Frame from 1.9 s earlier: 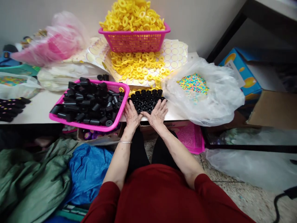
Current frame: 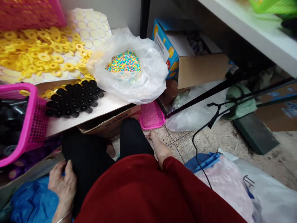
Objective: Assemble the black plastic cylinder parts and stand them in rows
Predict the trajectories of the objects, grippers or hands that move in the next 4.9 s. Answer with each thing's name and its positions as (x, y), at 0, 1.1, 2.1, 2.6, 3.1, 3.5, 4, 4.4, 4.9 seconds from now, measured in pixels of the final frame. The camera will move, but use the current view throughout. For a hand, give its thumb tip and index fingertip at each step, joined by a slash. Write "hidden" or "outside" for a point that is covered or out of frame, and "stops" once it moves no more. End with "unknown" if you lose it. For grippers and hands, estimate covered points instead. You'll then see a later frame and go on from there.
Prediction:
left hand: (71, 162)/(70, 162) (86, 145)/(80, 144) (73, 158)/(74, 156) unknown

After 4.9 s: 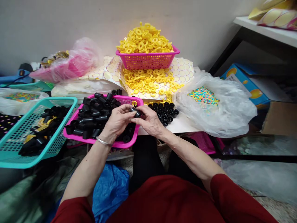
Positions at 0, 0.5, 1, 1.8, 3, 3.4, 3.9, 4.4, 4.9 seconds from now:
black plastic cylinder shell: (136, 113) (170, 127) (175, 123) (178, 122) (175, 128) (179, 126) (175, 128) (173, 129) (172, 128)
small black plastic insert: hidden hidden hidden (146, 118) (168, 130) (130, 116) hidden hidden hidden
left hand: (138, 114)/(134, 109) (112, 100)/(113, 100) unknown
right hand: (133, 119)/(134, 111) (166, 131)/(171, 126) (171, 126)/(173, 121) (176, 124)/(179, 118) (174, 133)/(178, 125) (177, 128)/(180, 122) (172, 130)/(175, 124) (171, 130)/(174, 125) (169, 130)/(172, 125)

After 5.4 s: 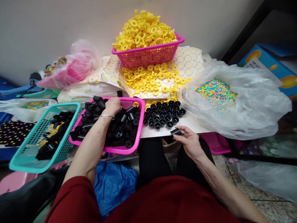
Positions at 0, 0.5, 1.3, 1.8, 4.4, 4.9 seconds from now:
black plastic cylinder shell: (176, 132) (176, 132) (174, 128) (170, 130) (169, 133) (167, 139)
left hand: (121, 108)/(121, 105) (124, 105)/(122, 103) (162, 126)/(155, 125) (166, 127)/(161, 123) (118, 106)/(118, 104) (128, 114)/(126, 114)
right hand: (173, 135)/(176, 128) (173, 135)/(175, 125) (170, 134)/(173, 123) (166, 136)/(168, 126) (164, 136)/(164, 127) (165, 143)/(164, 134)

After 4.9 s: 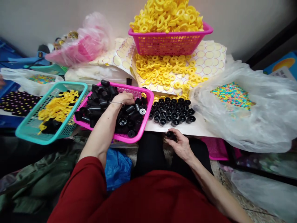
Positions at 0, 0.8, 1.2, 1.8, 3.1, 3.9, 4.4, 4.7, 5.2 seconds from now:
black plastic cylinder shell: (171, 136) (173, 136) (174, 136) (173, 136) (174, 138) (176, 139) (175, 135) (173, 126) (186, 134)
black plastic cylinder part: hidden hidden hidden hidden hidden (138, 101) (144, 104) (151, 109) (94, 89)
left hand: (134, 103)/(133, 103) (130, 103)/(134, 103) (128, 100)/(132, 103) (130, 100)/(134, 100) unknown
right hand: (168, 139)/(168, 130) (168, 140)/(171, 131) (169, 139)/(172, 131) (168, 139)/(171, 131) (169, 140)/(171, 133) (170, 142)/(172, 133) (170, 139)/(171, 129) (168, 133)/(168, 117) (180, 137)/(183, 128)

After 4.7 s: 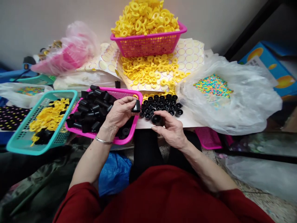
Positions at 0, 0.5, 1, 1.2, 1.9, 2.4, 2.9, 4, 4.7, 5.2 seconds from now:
black plastic cylinder shell: (158, 120) (174, 128) (166, 129) (163, 126) (161, 124) (168, 127) (165, 127) (164, 127) (169, 130) (167, 129)
black plastic cylinder part: (136, 107) (83, 94) hidden hidden hidden hidden hidden hidden hidden hidden
left hand: (138, 102)/(137, 101) (88, 98)/(87, 99) (110, 91)/(107, 93) (105, 88)/(104, 93) (116, 92)/(116, 94) (97, 93)/(96, 93) (112, 103)/(115, 97) (103, 97)/(99, 94) (104, 110)/(106, 105) (113, 113)/(114, 108)
right hand: (153, 127)/(153, 113) (169, 131)/(172, 122) (162, 131)/(165, 123) (159, 129)/(161, 121) (156, 128)/(158, 120) (164, 130)/(166, 121) (160, 130)/(163, 122) (160, 131)/(162, 122) (165, 134)/(167, 125) (163, 133)/(165, 125)

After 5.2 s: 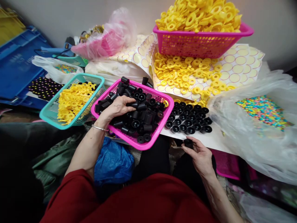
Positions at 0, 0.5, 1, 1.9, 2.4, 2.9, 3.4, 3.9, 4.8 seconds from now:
black plastic cylinder shell: (188, 144) (184, 140) (198, 156) (197, 156) (198, 158) (196, 156) (203, 146) (208, 139) (204, 132)
small black plastic insert: (132, 105) (150, 116) (173, 136) (183, 143) (185, 145) (185, 147) hidden hidden hidden
left hand: (134, 109)/(136, 104) (158, 124)/(152, 104) (172, 133)/(175, 135) (189, 146)/(181, 136) (191, 147)/(183, 137) (186, 143)/(183, 140) (204, 171)/(197, 148) (146, 141)/(142, 136) (112, 103)/(109, 98)
right hand: (183, 147)/(186, 138) (179, 146)/(181, 131) (186, 156)/(191, 144) (189, 156)/(192, 145) (190, 158)/(191, 146) (190, 158)/(191, 147) (195, 156)/(191, 149) (202, 138)/(206, 134) (137, 139)/(133, 137)

